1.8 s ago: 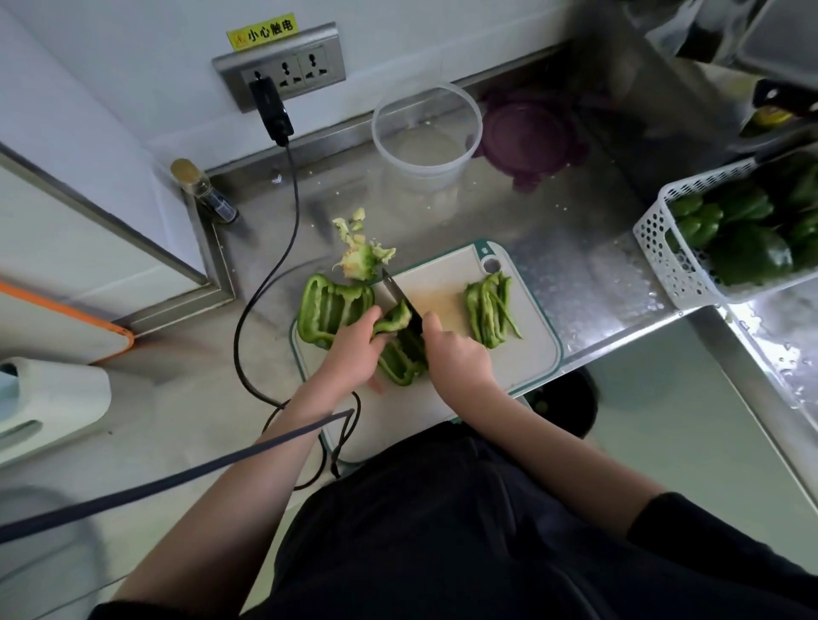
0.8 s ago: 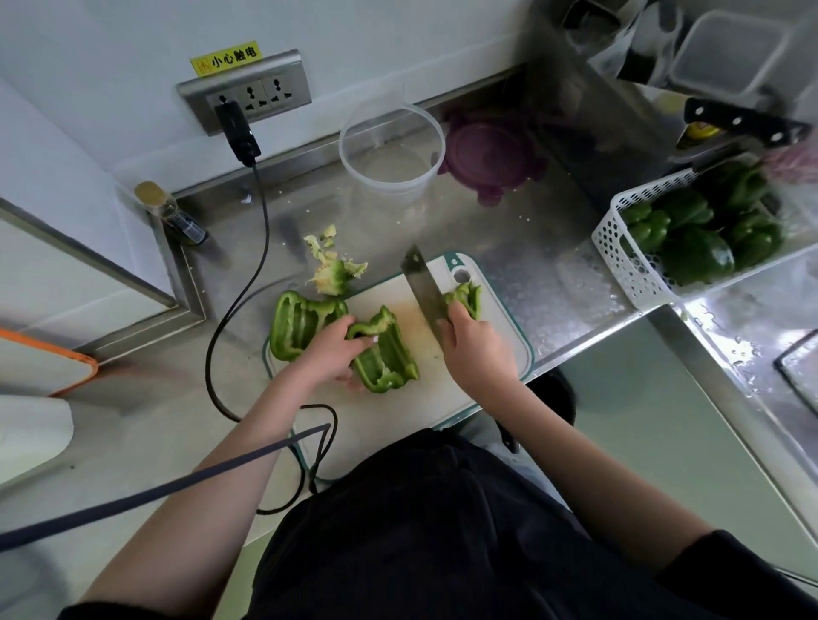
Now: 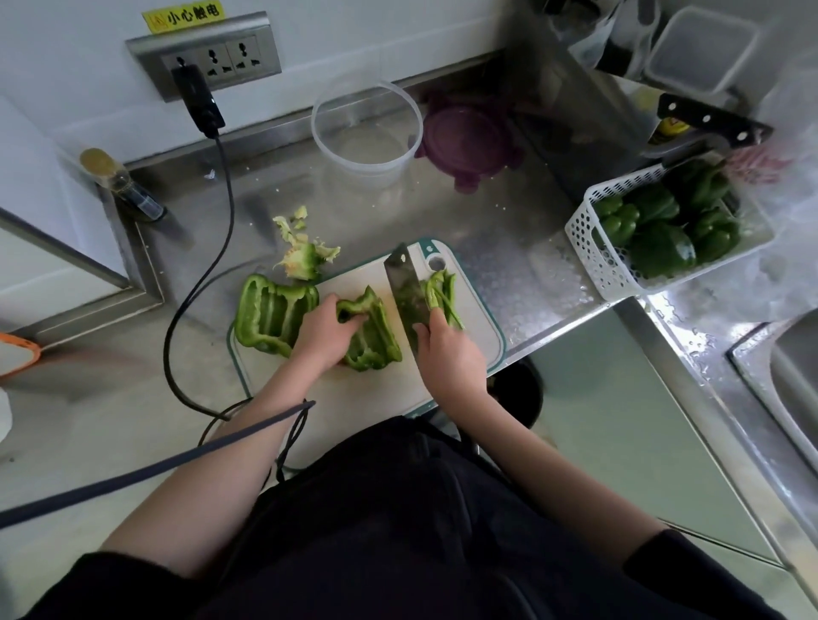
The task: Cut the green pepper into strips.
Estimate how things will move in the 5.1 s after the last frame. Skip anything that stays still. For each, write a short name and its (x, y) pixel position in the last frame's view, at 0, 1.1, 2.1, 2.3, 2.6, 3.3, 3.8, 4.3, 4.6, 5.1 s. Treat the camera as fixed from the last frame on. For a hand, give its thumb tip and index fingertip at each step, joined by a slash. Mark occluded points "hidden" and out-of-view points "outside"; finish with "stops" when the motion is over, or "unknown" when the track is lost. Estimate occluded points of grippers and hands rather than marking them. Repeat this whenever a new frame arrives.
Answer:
cleaver with black handle: (408, 294) (386, 299) (366, 299) (369, 300) (378, 299) (386, 294) (386, 300) (384, 302) (382, 305) (369, 309)
smaller green pepper half: (368, 331) (372, 319) (374, 346) (373, 346) (323, 348) (316, 365) (306, 359) (305, 354) (312, 353) (312, 343)
left hand: (365, 312)/(351, 312) (367, 308)/(353, 308) (357, 335)/(346, 332) (348, 328)/(337, 323) (314, 321)/(302, 308) (336, 334)/(320, 329) (336, 334)/(319, 329) (338, 329)/(309, 318) (336, 341)/(309, 318) (335, 346)/(322, 317)
right hand: (420, 322)/(429, 333) (404, 348)/(406, 331) (405, 354)/(395, 322) (413, 354)/(397, 320) (408, 344)/(404, 323) (402, 322)/(413, 329) (401, 329)/(412, 334) (405, 327)/(421, 333) (401, 329)/(414, 333) (395, 336)/(405, 331)

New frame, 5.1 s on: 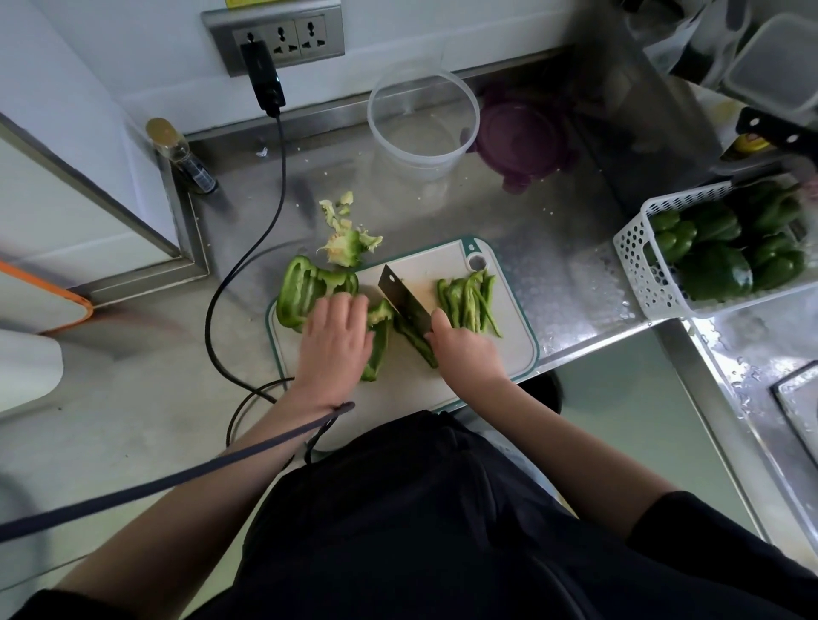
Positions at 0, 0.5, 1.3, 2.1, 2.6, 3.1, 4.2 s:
cleaver with black handle: (406, 302) (400, 301) (403, 296) (450, 293) (503, 308) (416, 343) (395, 285)
long green pepper slice: (415, 343) (410, 327) (411, 321) (429, 326) (429, 301) (412, 317) (429, 294)
left hand: (370, 335)/(360, 305) (395, 368)/(425, 334) (400, 363)/(428, 326) (396, 349)/(430, 319) (423, 357)/(425, 336) (394, 285)/(398, 292) (424, 283)/(417, 297)
right hand: (430, 331)/(440, 328) (440, 347)/(431, 327) (446, 342)/(435, 322) (462, 315)/(471, 324) (510, 322)/(513, 338) (428, 328)/(438, 342) (437, 304)/(435, 327)

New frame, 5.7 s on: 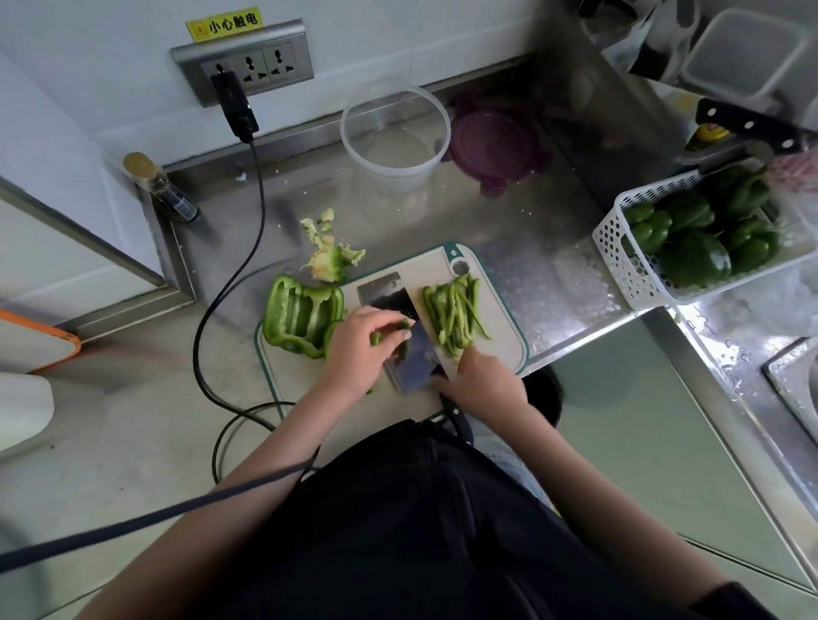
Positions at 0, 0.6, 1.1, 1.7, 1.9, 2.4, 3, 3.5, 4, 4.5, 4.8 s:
cleaver with black handle: (408, 350) (444, 313) (417, 325) (442, 322) (426, 322) (424, 320) (420, 320) (425, 323) (455, 308) (497, 313) (487, 314)
long green pepper slice: (391, 330) (397, 348) (403, 357) (416, 347) (418, 350) (420, 351) (419, 351) (422, 356) (424, 350) (429, 335) (426, 336)
left hand: (407, 331)/(411, 318) (400, 394)/(400, 385) (394, 356)/(387, 341) (401, 362)/(402, 342) (402, 362)/(409, 336) (403, 361)/(406, 333) (403, 363)/(406, 335) (396, 361)/(403, 344) (419, 318)/(423, 329) (420, 344)/(408, 335) (422, 344)/(389, 300)
right hand: (432, 373)/(465, 365) (457, 340)/(466, 346) (436, 361)/(438, 369) (452, 354)/(453, 369) (444, 358)/(448, 371) (438, 359)/(445, 371) (437, 368)/(439, 372) (440, 362)/(446, 373) (468, 345)/(478, 362) (506, 349)/(500, 359) (495, 346)/(495, 362)

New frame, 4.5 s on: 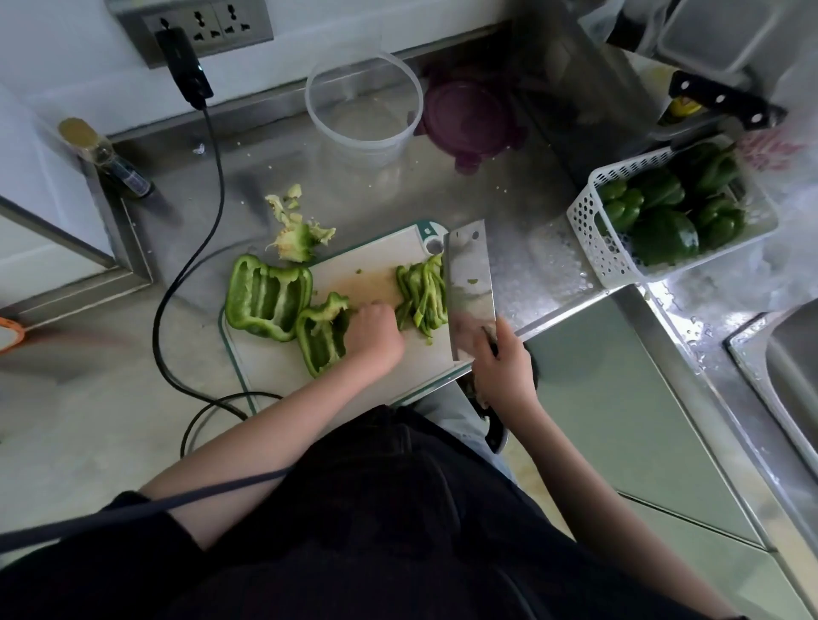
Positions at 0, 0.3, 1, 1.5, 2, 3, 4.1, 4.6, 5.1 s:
cleaver with black handle: (470, 293) (461, 293) (381, 318) (354, 282) stops
long green pepper slice: (403, 316) (400, 317) (363, 305) (378, 330) (389, 334) (401, 277) (415, 289) (415, 285) (418, 281)
left hand: (394, 326)/(382, 317) (395, 326)/(361, 280) (360, 297)/(369, 300) (378, 326)/(376, 327) (384, 319)/(392, 317) (389, 276)/(400, 299) (412, 290)/(421, 296) (412, 291)/(426, 291) (412, 282)/(422, 285)
right hand: (479, 328)/(473, 338) (469, 326)/(469, 342) (394, 330)/(402, 350) (376, 304)/(377, 309) (383, 301)/(384, 307) (401, 275)/(412, 283) (409, 287)/(416, 297) (413, 281)/(420, 291) (419, 274)/(411, 288)

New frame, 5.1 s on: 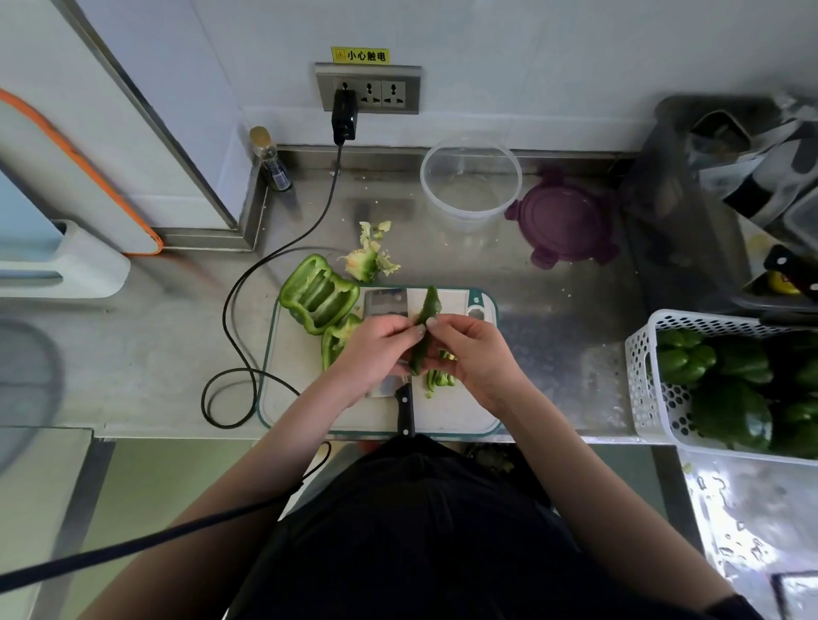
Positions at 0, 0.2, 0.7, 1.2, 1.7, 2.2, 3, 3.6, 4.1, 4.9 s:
cleaver with black handle: (386, 308) (386, 308) (386, 308) (386, 308) (386, 308) (386, 308) (386, 308) (386, 308) (386, 308) (390, 342)
long green pepper slice: (424, 329) (427, 330) (429, 331) (430, 325) (426, 338) (427, 346) (446, 330) (461, 334) (452, 313) hidden
left hand: (421, 328)/(430, 335) (423, 332)/(433, 338) (427, 334)/(435, 344) (424, 337)/(420, 339) (427, 347)/(422, 344) (413, 346)/(414, 358) (444, 332)/(444, 327) (454, 323)/(461, 321) (456, 316)/(465, 314) (328, 374)/(331, 368)
right hand: (429, 323)/(416, 331) (430, 326)/(421, 338) (433, 334)/(425, 339) (429, 315)/(424, 326) (427, 329)/(428, 330) (434, 336)/(432, 349) (440, 339)/(457, 328) (467, 327)/(465, 322) (466, 306)/(459, 334) (405, 409)/(416, 406)

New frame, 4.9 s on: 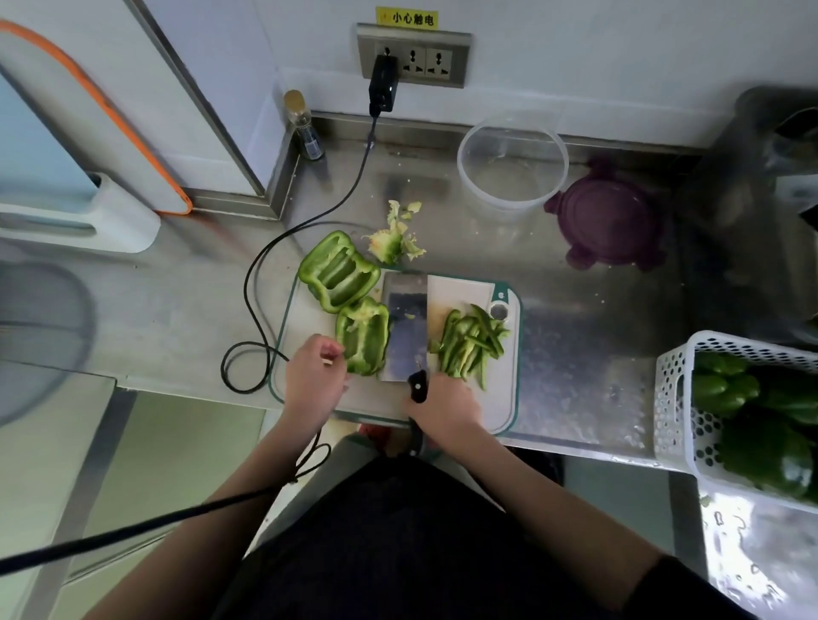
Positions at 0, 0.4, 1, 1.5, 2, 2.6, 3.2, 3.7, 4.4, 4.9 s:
cleaver with black handle: (405, 330) (402, 330) (391, 327) (389, 330) (403, 337) (377, 329) (378, 328) (381, 328) (404, 352) (386, 340)
smaller green pepper half: (362, 336) (358, 338) (356, 344) (349, 350) (357, 318) (353, 343) (365, 346) (362, 345) (382, 327) (364, 349)
left hand: (339, 355)/(343, 350) (368, 364)/(359, 296) (360, 386)/(371, 314) (367, 349)/(376, 316) (359, 312)/(369, 298) (353, 378)/(367, 337) (368, 389)/(383, 346) (363, 388)/(376, 343) (373, 322)/(394, 302) (373, 335)/(365, 311)
right hand: (413, 400)/(424, 397) (408, 387)/(418, 386) (430, 365)/(427, 366) (419, 362)/(426, 367) (429, 369)/(454, 356) (399, 362)/(398, 366) (402, 362)/(397, 369) (400, 361)/(397, 369) (425, 387)/(417, 405) (404, 372)/(404, 380)

